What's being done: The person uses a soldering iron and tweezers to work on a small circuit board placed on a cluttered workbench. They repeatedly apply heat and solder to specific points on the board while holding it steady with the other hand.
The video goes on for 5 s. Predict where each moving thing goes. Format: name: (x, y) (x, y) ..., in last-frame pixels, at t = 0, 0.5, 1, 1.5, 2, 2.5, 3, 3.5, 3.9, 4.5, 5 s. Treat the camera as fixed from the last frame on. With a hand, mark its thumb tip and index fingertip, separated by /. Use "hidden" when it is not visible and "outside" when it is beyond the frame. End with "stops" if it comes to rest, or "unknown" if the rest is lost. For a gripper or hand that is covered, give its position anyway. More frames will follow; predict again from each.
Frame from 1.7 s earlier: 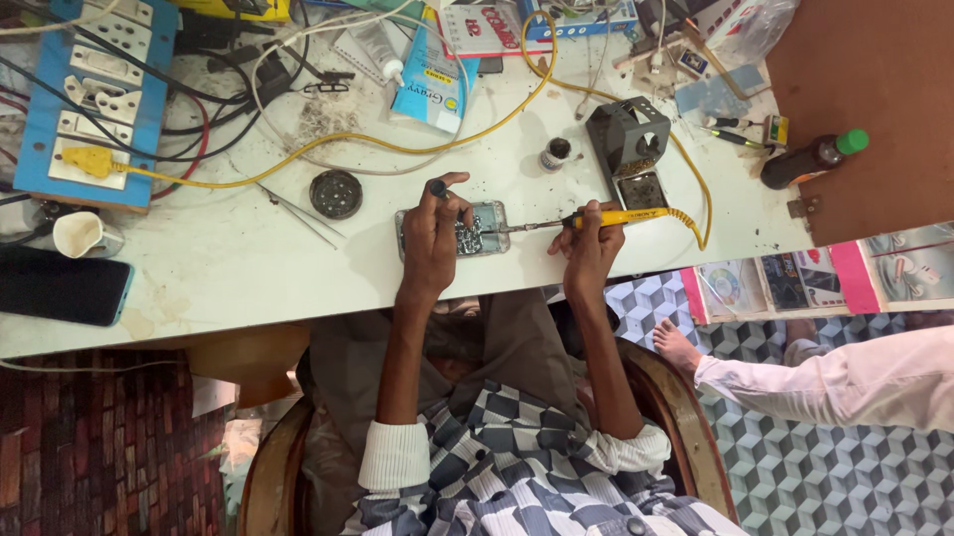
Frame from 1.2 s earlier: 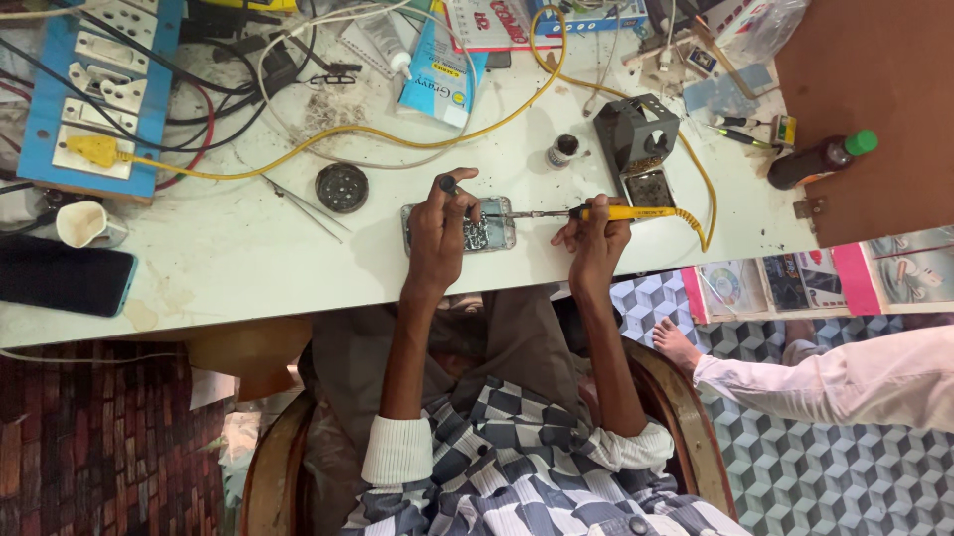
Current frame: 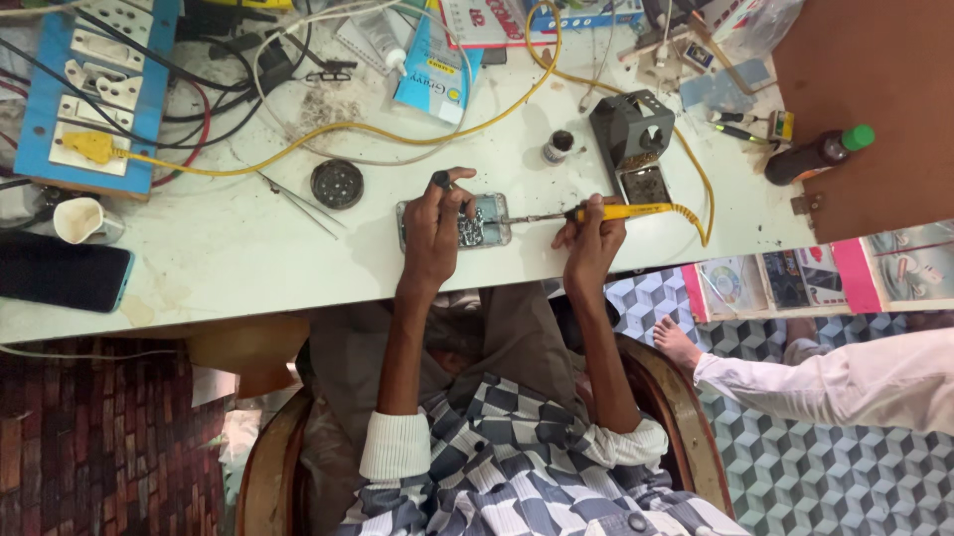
left hand: (457, 185)/(472, 172) (457, 190)/(474, 179) (446, 189)/(461, 186) (447, 190)/(463, 185) (451, 190)/(467, 188) (448, 196)/(465, 190) (452, 195)/(468, 190) (451, 207)/(466, 195) (456, 198)/(467, 191) stops
right hand: (600, 197)/(584, 210) (607, 199)/(589, 204) (611, 198)/(592, 208) (590, 198)/(577, 207) (586, 195)/(573, 207) stops

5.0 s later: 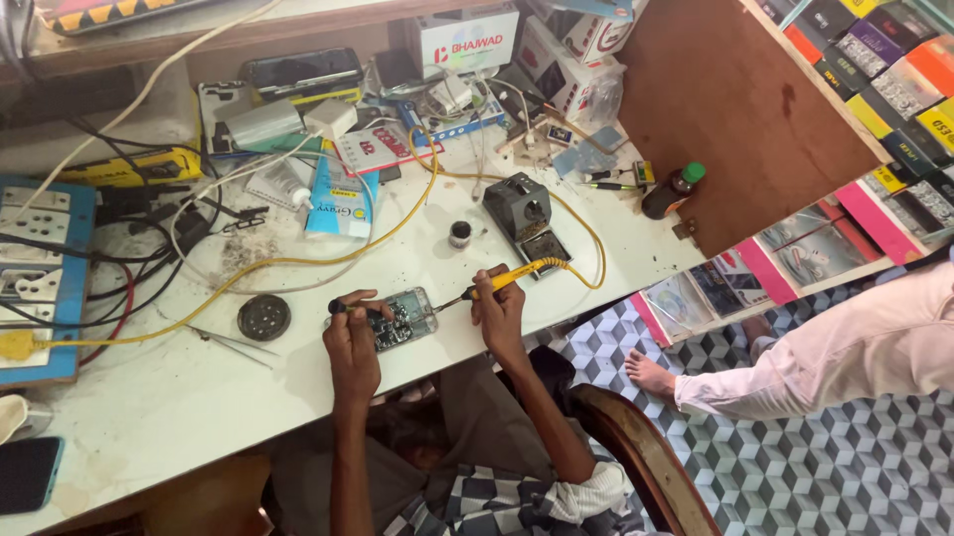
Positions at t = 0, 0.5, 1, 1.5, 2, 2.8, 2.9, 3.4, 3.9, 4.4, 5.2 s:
right hand: (483, 269)/(479, 284) (476, 268)/(472, 283) (478, 264)/(473, 281) (480, 265)/(474, 282) (478, 267)/(474, 286) (484, 266)/(479, 284) (483, 266)/(479, 283) (481, 267)/(477, 284) (487, 266)/(482, 283) (505, 269)/(499, 282) (500, 266)/(494, 281)

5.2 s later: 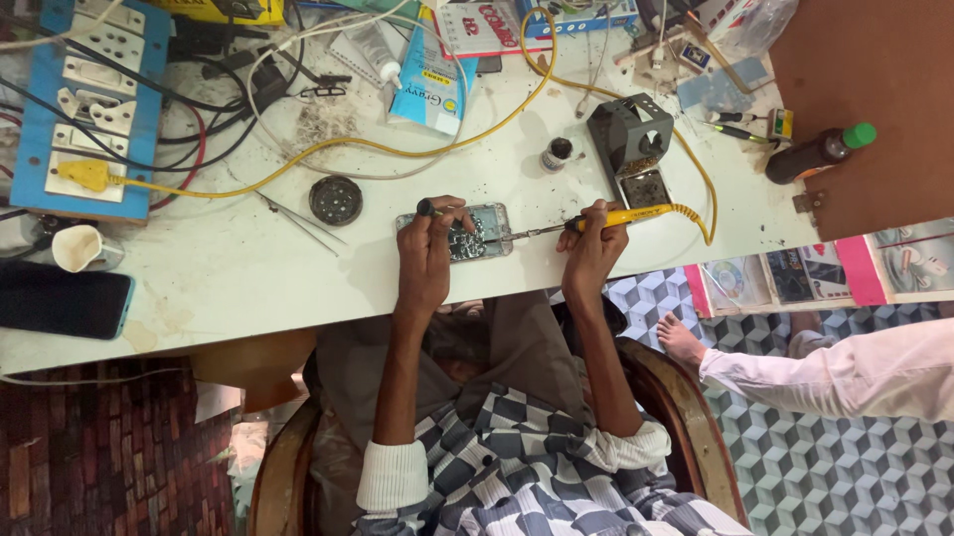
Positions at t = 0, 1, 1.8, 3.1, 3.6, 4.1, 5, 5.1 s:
small black-handled screwdriver: (434, 211) (432, 210) (434, 212) (427, 208) (438, 217) (423, 224) stops
left hand: (447, 206)/(462, 204) (445, 206)/(459, 202) (447, 209)/(460, 205) (441, 210)/(457, 202) (444, 220)/(460, 209) (434, 225)/(450, 214) stops

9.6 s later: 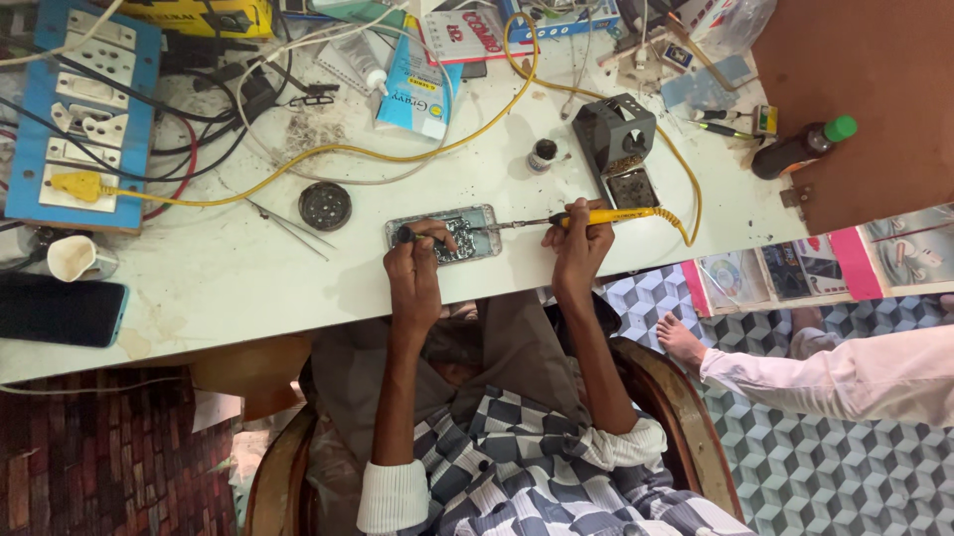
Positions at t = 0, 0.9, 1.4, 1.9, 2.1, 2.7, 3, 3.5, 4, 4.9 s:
small black-handled screwdriver: (414, 237) (420, 238) (418, 236) (417, 219) (400, 215) (420, 220) (425, 209) (408, 200) (407, 203) (413, 207)
left hand: (428, 234)/(444, 229) (431, 235)/(446, 231) (430, 233)/(446, 229) (426, 220)/(442, 223) (410, 209)/(428, 205) (429, 218)/(443, 217) (437, 209)/(450, 207) (420, 198)/(434, 195) (419, 199)/(435, 198) (427, 205)/(441, 200)

